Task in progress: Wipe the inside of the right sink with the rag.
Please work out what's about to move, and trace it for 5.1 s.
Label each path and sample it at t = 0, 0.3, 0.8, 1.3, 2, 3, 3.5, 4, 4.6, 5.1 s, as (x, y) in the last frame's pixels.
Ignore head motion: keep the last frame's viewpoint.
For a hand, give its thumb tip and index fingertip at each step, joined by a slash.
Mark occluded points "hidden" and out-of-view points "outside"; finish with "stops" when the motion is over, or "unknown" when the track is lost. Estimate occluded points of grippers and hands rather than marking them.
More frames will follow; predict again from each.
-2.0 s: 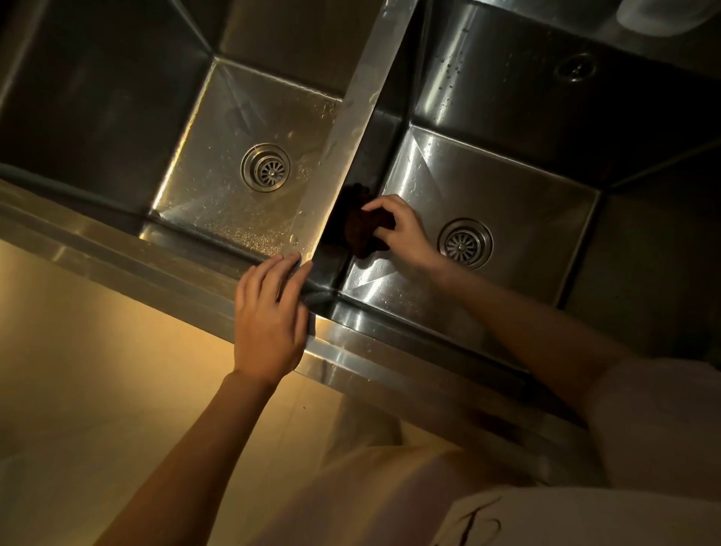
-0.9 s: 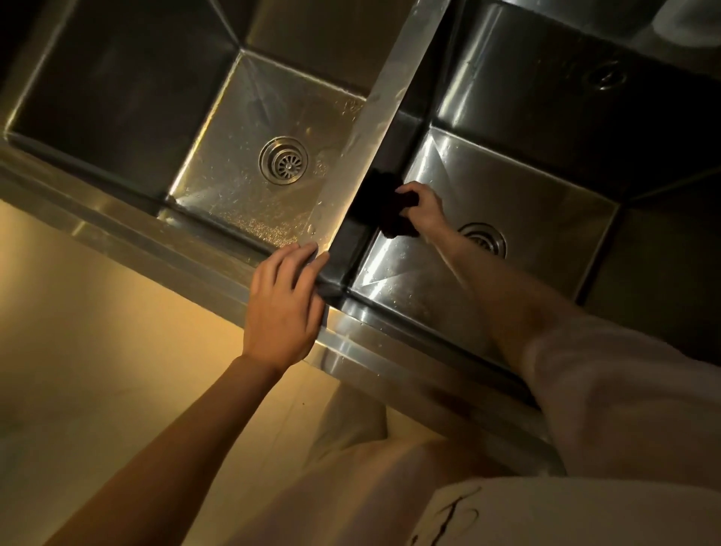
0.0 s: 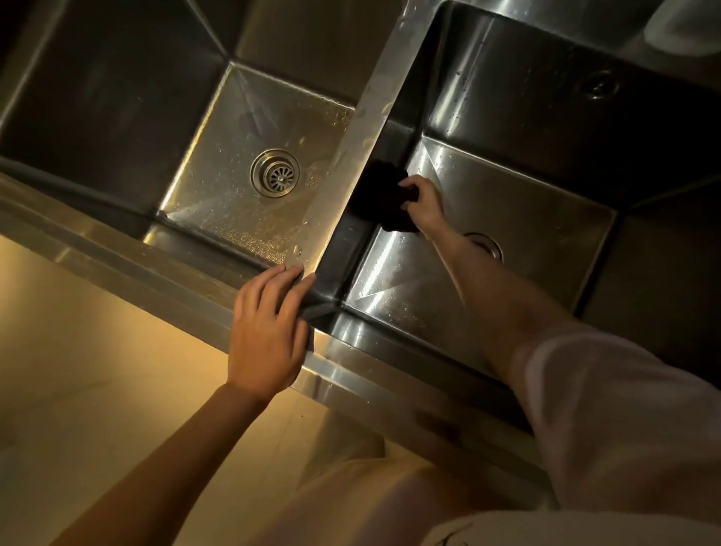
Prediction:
dark brown rag: (393, 205) (398, 194) (405, 171) (416, 144) (411, 168) (431, 113) (431, 125) (462, 57) (444, 141) (483, 67)
left hand: (303, 308)/(304, 275) (304, 307)/(305, 274) (309, 303)/(307, 273) (305, 276)/(303, 255) (377, 187)/(376, 156) (374, 195)/(374, 174) (373, 195)/(374, 175) (373, 196)/(373, 177) (386, 146)/(398, 129) (415, 130)/(426, 117)
right hand: (410, 209)/(401, 190) (409, 194)/(404, 171) (416, 172)/(411, 147) (424, 145)/(421, 115) (425, 169)/(419, 147) (440, 118)/(440, 90) (440, 125)/(441, 101) (468, 66)/(485, 47) (457, 147)/(462, 129) (498, 76)/(519, 54)

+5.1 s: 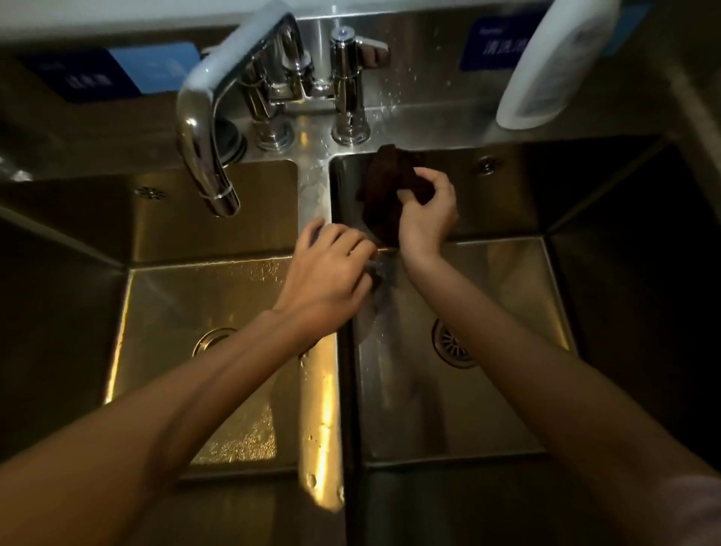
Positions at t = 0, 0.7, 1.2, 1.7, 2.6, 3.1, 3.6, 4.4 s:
dark brown rag: (389, 191) (389, 241) (363, 205) (373, 242) (403, 228) (422, 232) (438, 190) (441, 236)
left hand: (365, 274)/(367, 256) (379, 275)/(377, 265) (380, 273)/(374, 267) (380, 274)/(378, 271) (383, 275)/(379, 277) (379, 273)/(379, 275) (381, 276)/(379, 276) (376, 274)/(378, 274)
right hand: (406, 193)/(414, 172) (405, 237)/(405, 221) (373, 204)/(379, 188) (372, 233)/(376, 216) (412, 225)/(420, 204) (442, 231)/(444, 209) (456, 184)/(468, 165) (451, 231)/(457, 219)

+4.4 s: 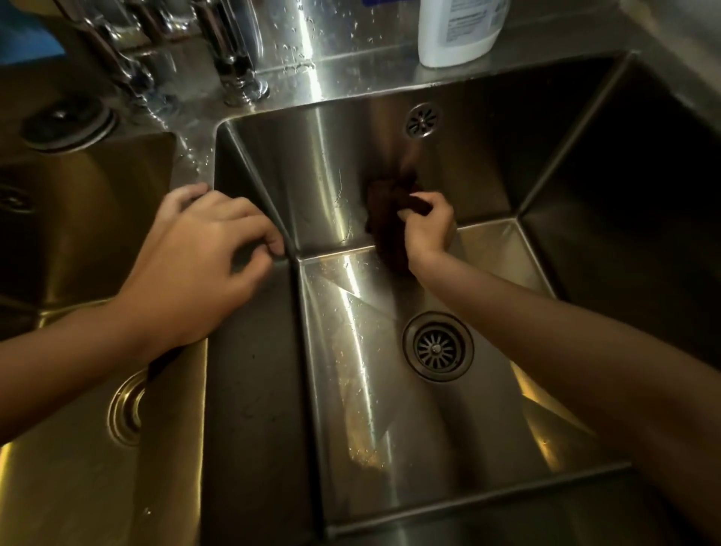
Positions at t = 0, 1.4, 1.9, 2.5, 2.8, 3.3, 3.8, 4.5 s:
dark brown rag: (391, 221) (451, 180) (453, 206) (457, 216) (465, 212) (477, 171) (484, 196) (493, 215)
left hand: (271, 247)/(284, 253) (270, 253)/(286, 249) (272, 250)/(288, 253) (287, 268)/(299, 264) (293, 282)/(307, 278) (295, 287)/(314, 287) (300, 290)/(317, 296) (299, 290)/(316, 294)
right hand: (402, 213)/(407, 198) (471, 177)/(467, 157) (473, 191)/(471, 173) (482, 206)/(475, 189) (491, 198)/(487, 181) (503, 160)/(504, 140) (513, 189)/(513, 171) (518, 209)/(516, 194)

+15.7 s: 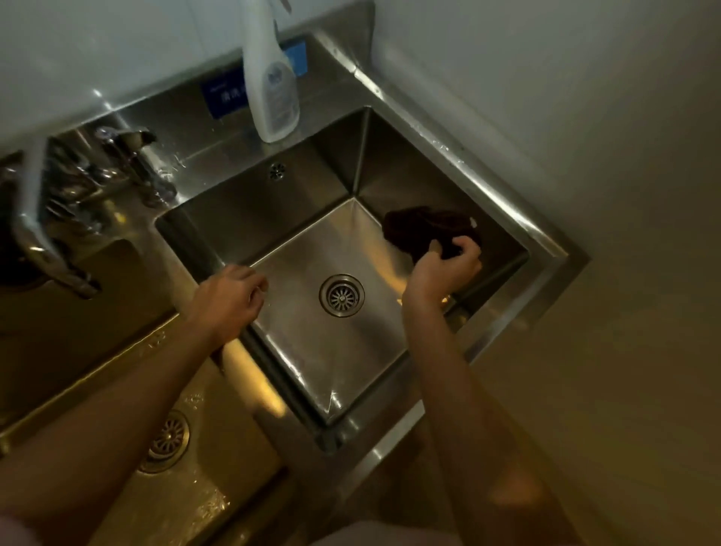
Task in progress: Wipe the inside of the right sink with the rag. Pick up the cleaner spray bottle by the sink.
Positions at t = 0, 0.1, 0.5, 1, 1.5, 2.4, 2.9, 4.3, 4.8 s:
dark brown rag: hidden (418, 243) (399, 299) (546, 267) (601, 210) (432, 90) (401, 66) (436, 83) (348, 191)
white spray bottle: (268, 70) (268, 70) (268, 70) (268, 70) (268, 70) (268, 70) (268, 70) outside (170, 229)
left hand: (260, 293)/(264, 288) (256, 290)/(257, 282) (283, 303)/(279, 281) (448, 274)/(429, 232) (474, 234)/(437, 170) (338, 114)/(282, 67) (298, 36)/(226, 18) outside (248, 223)/outside

